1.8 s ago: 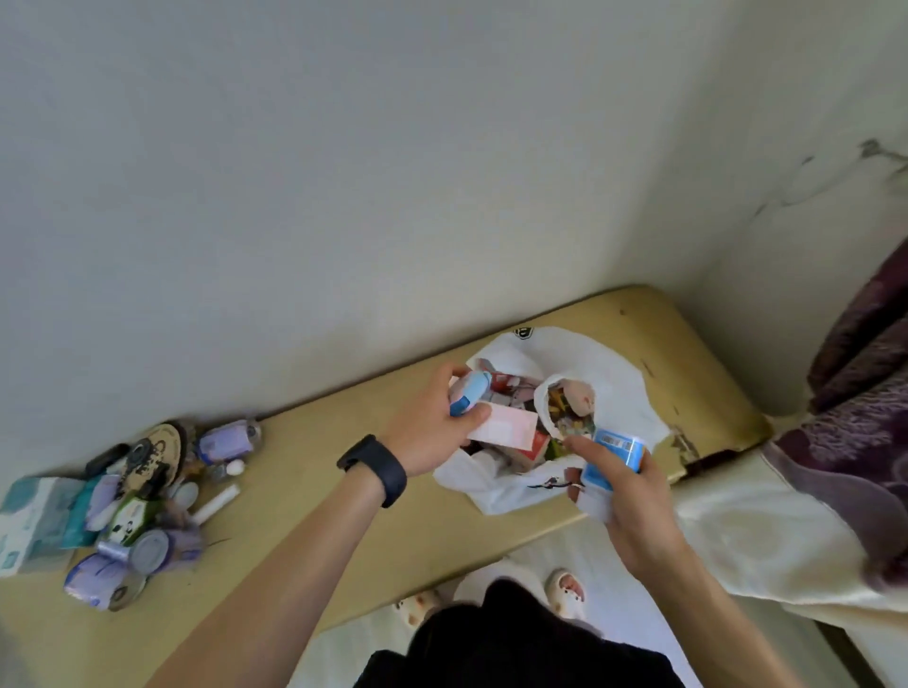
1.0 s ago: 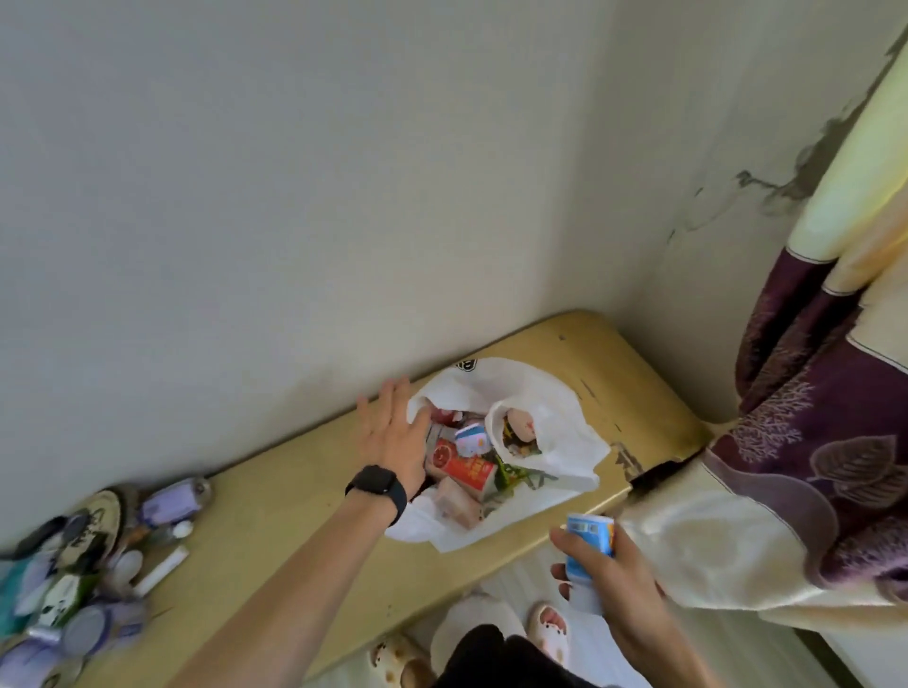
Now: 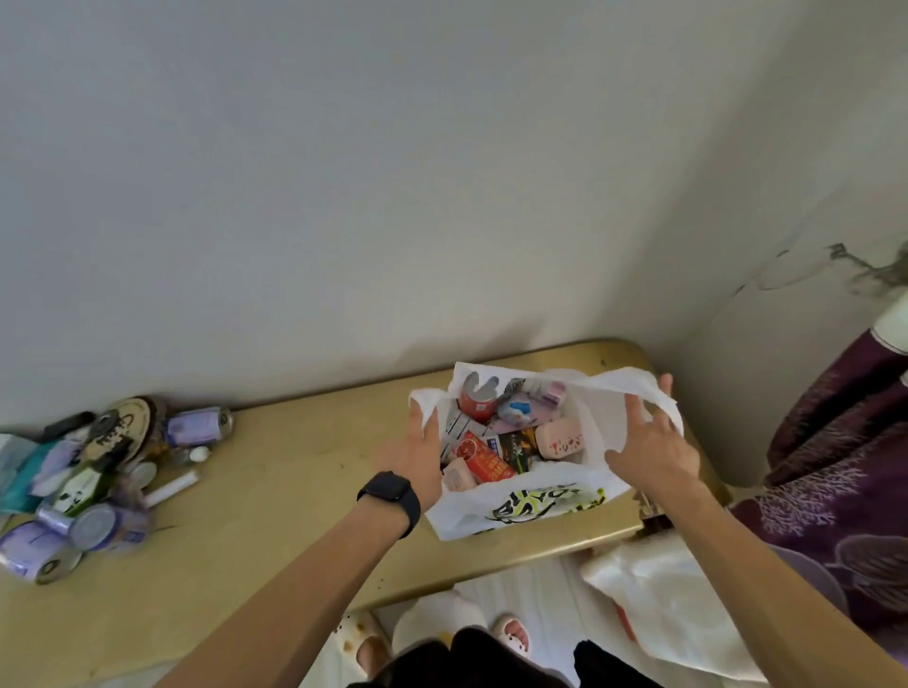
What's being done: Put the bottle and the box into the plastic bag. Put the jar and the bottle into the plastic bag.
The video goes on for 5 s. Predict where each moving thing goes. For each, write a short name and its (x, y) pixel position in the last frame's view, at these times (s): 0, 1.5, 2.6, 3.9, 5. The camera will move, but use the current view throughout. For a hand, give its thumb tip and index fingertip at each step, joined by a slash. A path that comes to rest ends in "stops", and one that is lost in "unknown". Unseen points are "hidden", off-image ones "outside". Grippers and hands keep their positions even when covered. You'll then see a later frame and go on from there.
white plastic bag: (542, 451) (443, 467) stops
purple drink can: (109, 526) (109, 526) (84, 551) outside (102, 457)
small white tube: (172, 488) (172, 488) (212, 492) (134, 517) (165, 510)
left hand: (427, 464)/(434, 404) (108, 542)/(59, 522) (68, 547)/(51, 544) outside (114, 488)/(133, 425)
right hand: (612, 452)/(630, 387) (213, 543)/(224, 503) (220, 509)/(226, 491) (113, 544)/(112, 538) (127, 450)/(152, 448)

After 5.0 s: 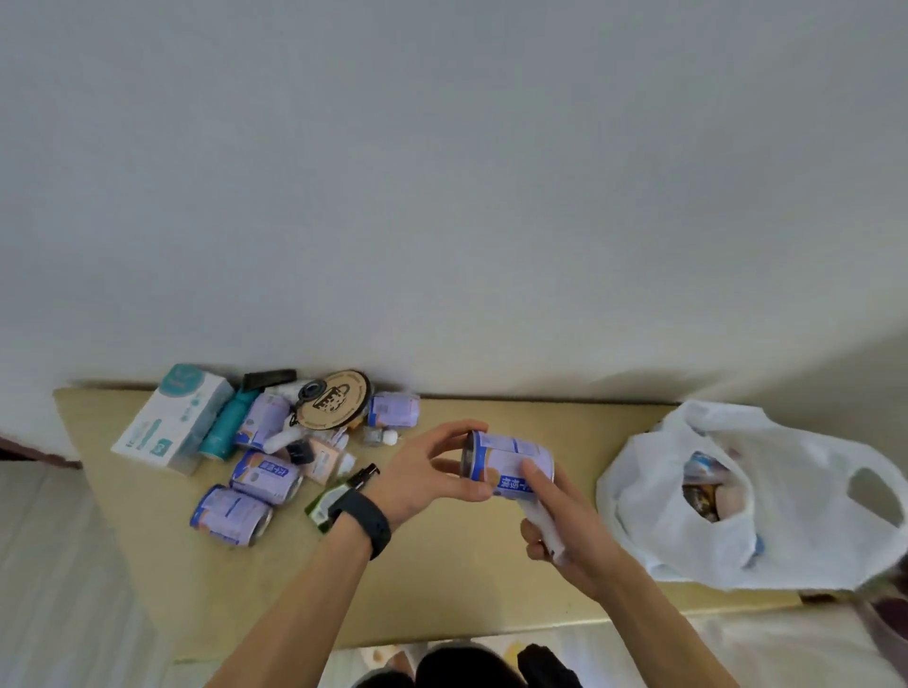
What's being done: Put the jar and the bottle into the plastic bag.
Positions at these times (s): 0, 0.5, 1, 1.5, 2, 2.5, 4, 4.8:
white plastic bag: (745, 496) (745, 496) (731, 513) (702, 505) (702, 507) (688, 509) stops
purple drink can: (508, 465) (848, 502) (777, 544) (742, 567) (751, 575) stops
purple drink can: (230, 515) (230, 515) (230, 515) (230, 515) (230, 515) (230, 515) (270, 529) (577, 464)
small white tube: (543, 528) (852, 586) (808, 550) (780, 526) (760, 510) hidden hidden hidden
green pump bottle: (336, 501) (336, 501) (336, 501) (336, 501) (336, 501) (336, 501) (364, 530) (804, 510)
left hand: (492, 493)/(489, 428) (808, 486)/(827, 442) (713, 524)/(712, 515) (737, 517)/(721, 507) (715, 508)/(727, 499) (499, 520)/(498, 490) (262, 514)/(271, 525) (624, 439)/(597, 458)
right hand: (522, 461)/(504, 455) (867, 514)/(792, 495) (762, 545)/(783, 530) (724, 573)/(746, 550) (778, 523)/(781, 515) (604, 480)/(599, 470) (378, 540)/(387, 551) (708, 515)/(676, 505)

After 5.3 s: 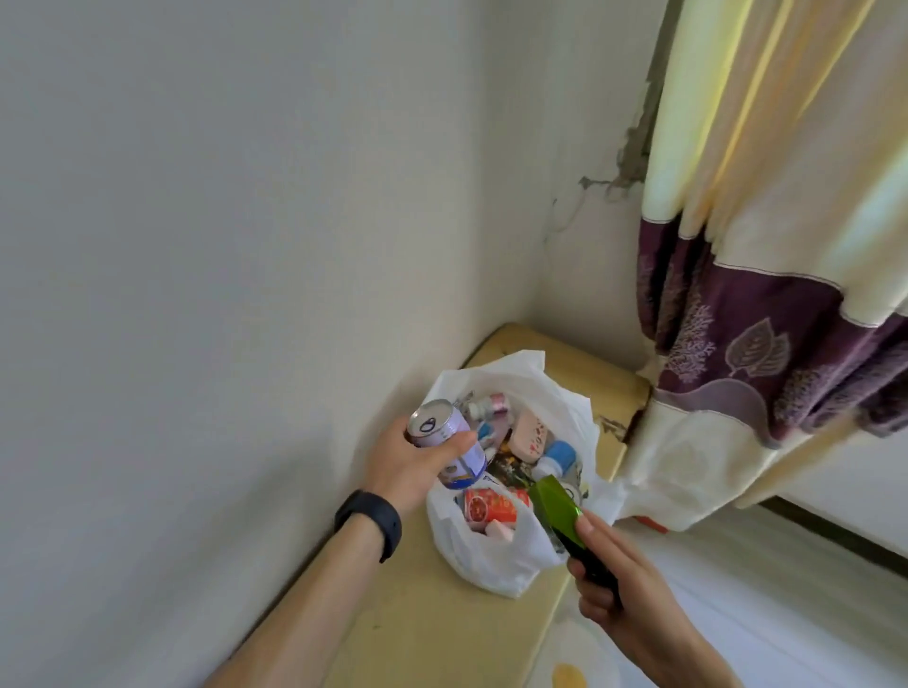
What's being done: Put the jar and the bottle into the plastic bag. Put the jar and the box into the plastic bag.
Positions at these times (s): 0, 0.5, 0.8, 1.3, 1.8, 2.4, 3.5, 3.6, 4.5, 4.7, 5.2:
white plastic bag: (514, 468) (514, 468) (514, 468) (503, 461) (522, 443) (524, 451) stops
purple drink can: (447, 443) (493, 462) (507, 433) (510, 409) stops
green pump bottle: (565, 522) (612, 547) (594, 551) (565, 536) (536, 534) hidden hidden hidden hidden hidden hidden
left hand: (471, 441)/(451, 432) (523, 484)/(496, 468) (525, 445)/(508, 441) (471, 590)/(479, 591) (516, 578)/(516, 581) (377, 659)/(356, 613) outside outside outside outside outside
right hand: (572, 526)/(553, 504) (625, 547)/(608, 520) (603, 547)/(595, 525) (567, 517)/(567, 508) (539, 528)/(535, 517) (472, 565)/(461, 565) outside outside outside outside outside

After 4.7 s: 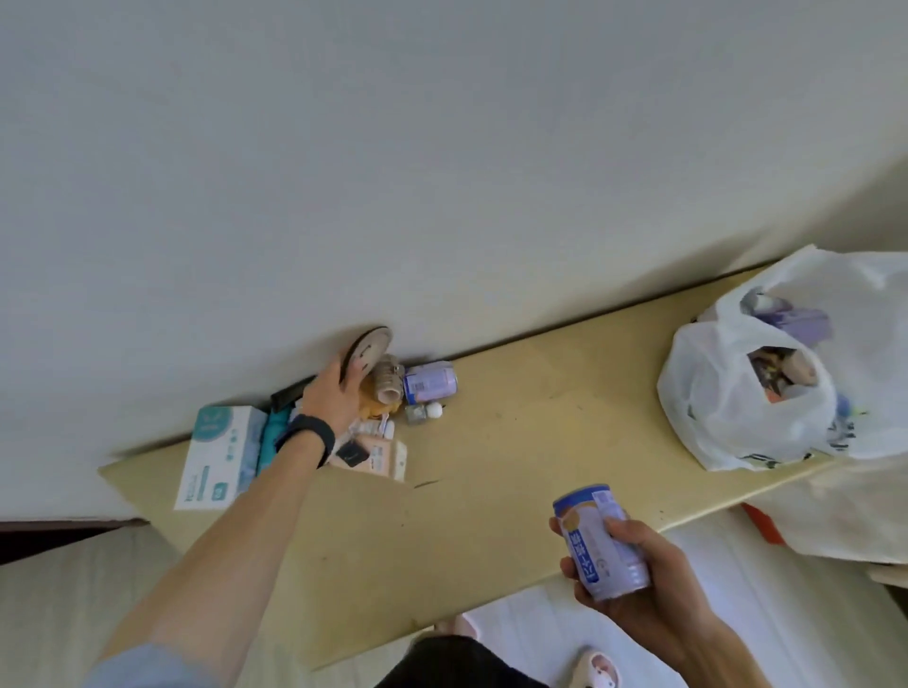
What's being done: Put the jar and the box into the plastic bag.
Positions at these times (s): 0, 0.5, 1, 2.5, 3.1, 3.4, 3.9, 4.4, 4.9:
white plastic bag: (787, 362) (787, 362) (787, 362) (735, 370) (720, 359) stops
purple drink can: (600, 542) outside outside (847, 374) (823, 345) hidden hidden hidden hidden
purple drink can: (430, 382) (430, 382) (430, 382) (430, 382) (430, 382) (430, 382) (430, 382) (430, 384) (536, 409)
round beige tin with black rim: (365, 356) (548, 360) (828, 442) (795, 349) stops
ribbed brown jar: (387, 380) (387, 380) (387, 380) (387, 380) (387, 380) (387, 380) (387, 380) (387, 380) (432, 377)
left hand: (358, 354)/(352, 356) (574, 375)/(559, 357) (900, 435)/(902, 423) (837, 310)/(830, 303) (819, 314)/(800, 298) (702, 380)/(665, 372) (453, 523)/(419, 506) (425, 559)/(383, 523) (444, 387)/(430, 375)
right hand: (602, 547)/(555, 515) outside/(870, 561) outside (823, 367)/(803, 346) (827, 351)/(806, 329) (879, 286)/(865, 273) (511, 424)/(486, 405) (445, 402)/(437, 363) (543, 430)/(552, 395)

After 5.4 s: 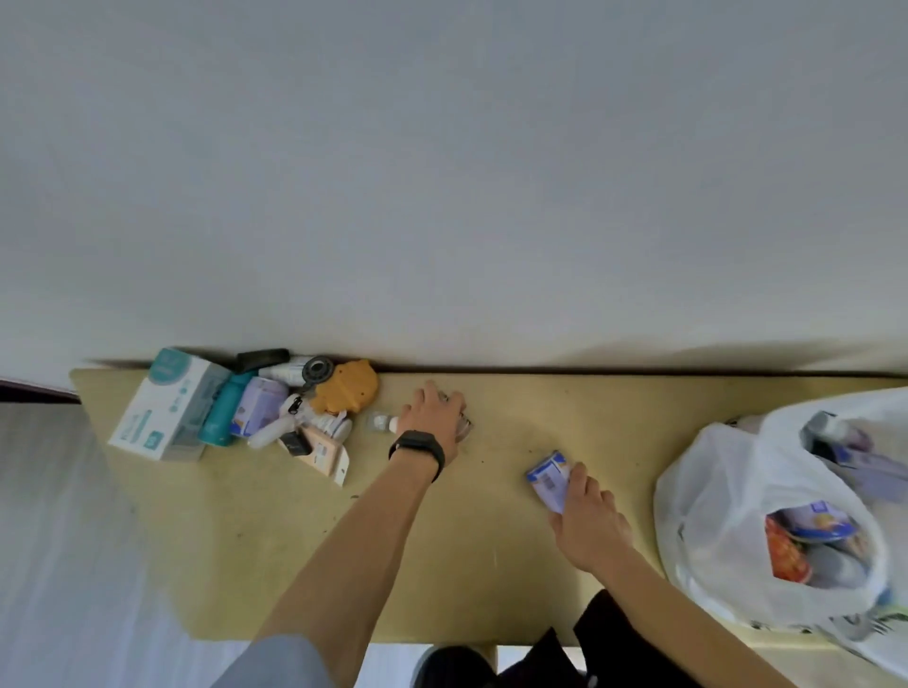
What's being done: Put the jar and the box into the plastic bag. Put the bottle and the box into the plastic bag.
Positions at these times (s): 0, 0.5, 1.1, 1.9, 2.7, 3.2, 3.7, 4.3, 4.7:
white plastic bag: (787, 525) (787, 525) (787, 525) (747, 488) (742, 483) (754, 465) stops
purple drink can: (553, 482) (566, 500) outside outside (762, 499) hidden hidden hidden hidden
ribbed brown jar: (454, 420) (489, 470) outside outside stops
small glittery bottle with white cap: (384, 423) (384, 423) (384, 423) (384, 423) (384, 423) (384, 423) (384, 423) (381, 427) (452, 496)
left hand: (447, 430)/(455, 407) (511, 484)/(488, 468) outside (764, 506)/(783, 503) (827, 505)/(835, 500) (710, 505)/(672, 462) (403, 583)/(385, 550) (385, 575)/(330, 517) (360, 507)/(322, 501)
right hand: (548, 507)/(580, 462) (570, 530)/(580, 494) outside outside (807, 536)/(774, 489) outside (521, 532)/(494, 502) (387, 444)/(368, 421) (435, 487)/(428, 489)

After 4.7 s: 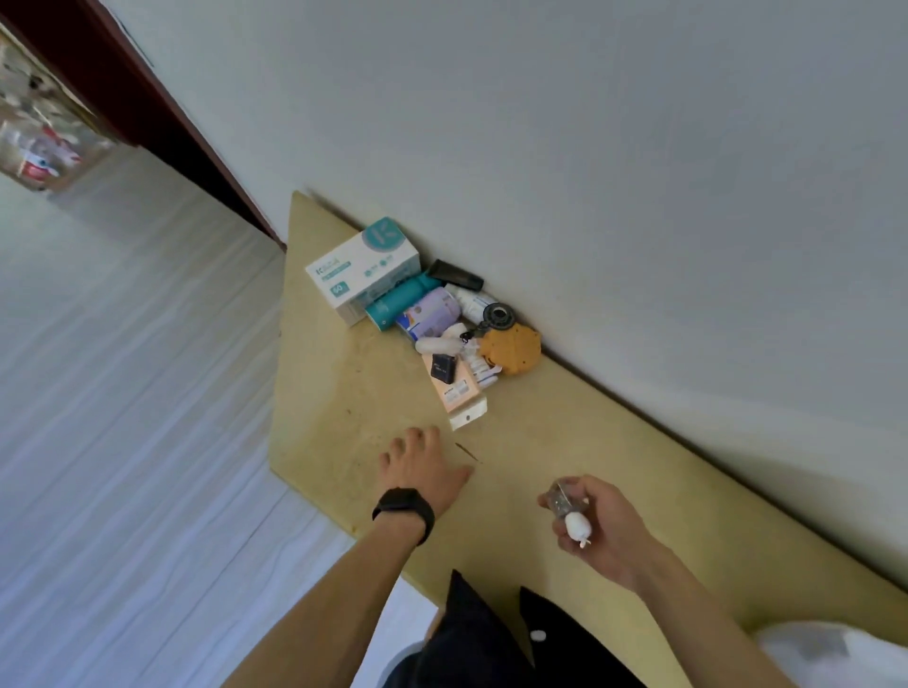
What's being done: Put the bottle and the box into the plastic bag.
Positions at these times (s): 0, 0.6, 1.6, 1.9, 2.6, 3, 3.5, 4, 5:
white plastic bag: (830, 657) (830, 657) (830, 657) outside outside outside outside outside hidden
small glittery bottle with white cap: (570, 514) (661, 613) hidden hidden outside hidden hidden hidden hidden
flat peach box with hang tab: (457, 389) (472, 407) outside outside outside outside outside outside hidden
left hand: (471, 462)/(435, 431) (478, 417)/(478, 436) outside outside outside outside outside (643, 626)/(638, 592) (411, 462)/(420, 398)
right hand: (562, 495)/(554, 493) (646, 553)/(652, 573) outside outside outside outside outside outside (490, 360)/(477, 323)

